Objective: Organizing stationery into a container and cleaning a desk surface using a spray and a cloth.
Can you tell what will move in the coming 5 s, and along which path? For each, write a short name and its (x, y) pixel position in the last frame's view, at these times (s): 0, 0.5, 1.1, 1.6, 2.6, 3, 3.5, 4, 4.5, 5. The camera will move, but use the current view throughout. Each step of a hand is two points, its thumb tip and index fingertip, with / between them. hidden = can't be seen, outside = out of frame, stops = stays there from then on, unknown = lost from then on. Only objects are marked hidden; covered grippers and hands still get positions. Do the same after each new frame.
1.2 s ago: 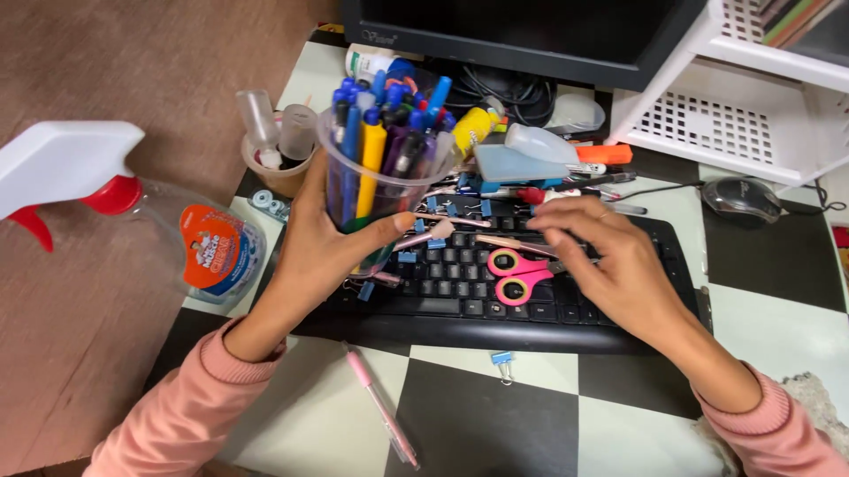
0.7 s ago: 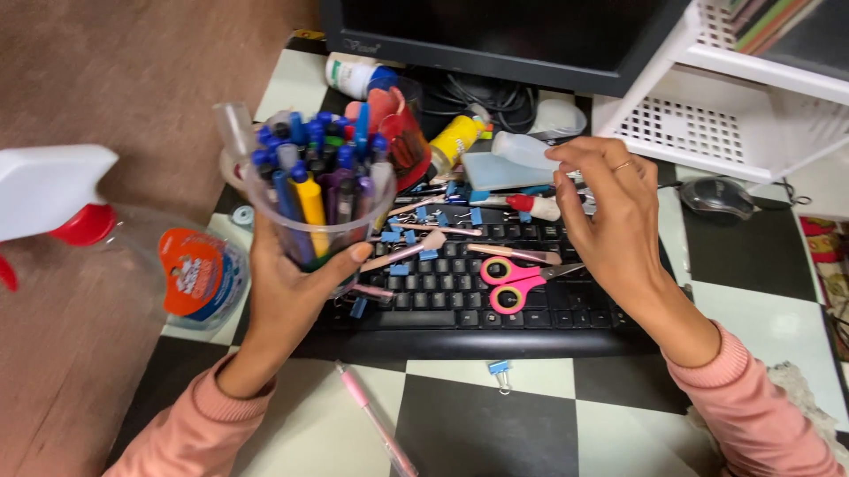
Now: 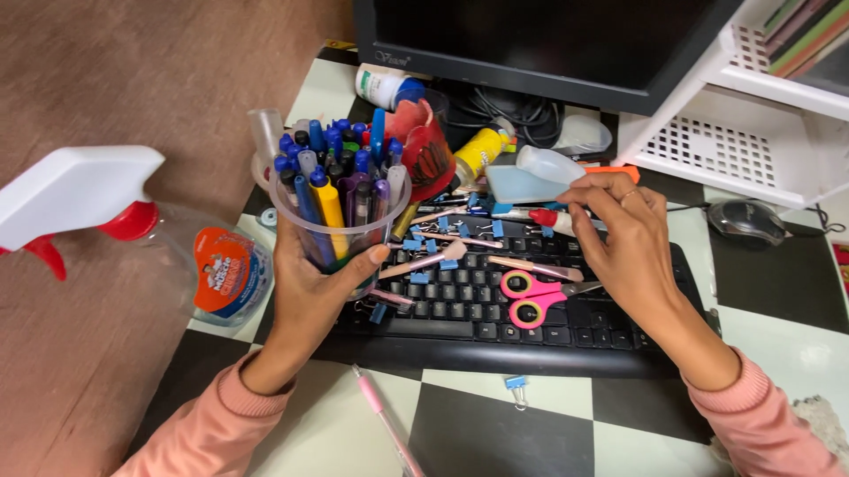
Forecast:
clear plastic cup of pens: (338, 199) (326, 185) (313, 175) (320, 174) (384, 208) (412, 235) (431, 259) (424, 267) (426, 260) (435, 268)
pink pen with clear barrel: (387, 295) (387, 295) (387, 295) (387, 295) (593, 206) (578, 228) (529, 255) (515, 257) (503, 242) (517, 252)
left hand: (384, 247)/(329, 180) (377, 240)/(308, 170) (366, 223)/(289, 166) (371, 226)/(289, 168) (401, 258)/(336, 174) (421, 285)/(376, 197) (430, 312)/(403, 220) (434, 319)/(385, 223) (437, 307)/(384, 222) (445, 320)/(389, 230)
right hand: (574, 211)/(564, 200) (565, 221)/(557, 211) (535, 252)/(523, 240) (471, 282)/(464, 268) (642, 200)/(637, 201) (646, 217)/(641, 202) (547, 252)/(543, 236) (522, 268)/(556, 226) (512, 264)/(532, 217) (524, 263)/(559, 231)

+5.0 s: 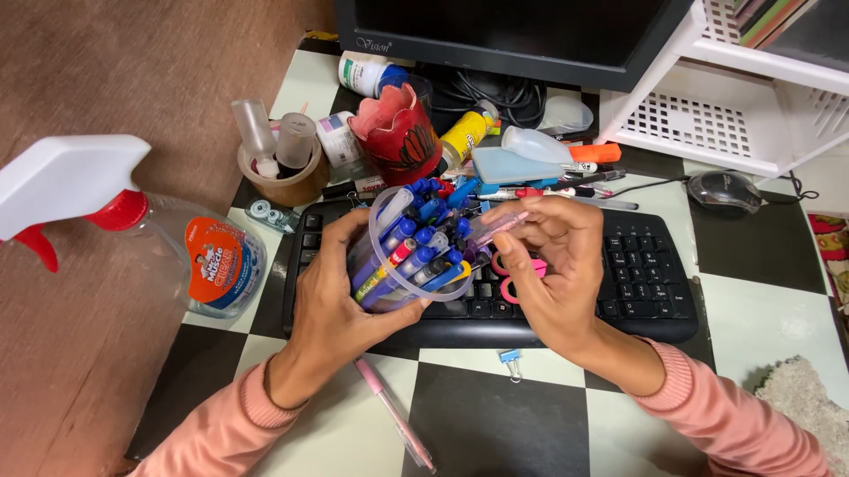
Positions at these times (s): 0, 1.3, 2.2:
clear plastic cup of pens: (414, 248) (599, 226) (598, 228)
pink pen with clear barrel: (494, 229) (719, 234) (714, 247)
left hand: (426, 299)/(366, 211) (582, 283)/(578, 175) (596, 292)/(581, 175)
right hand: (500, 239)/(532, 205) (737, 210)/(636, 189) (711, 223)/(635, 202)

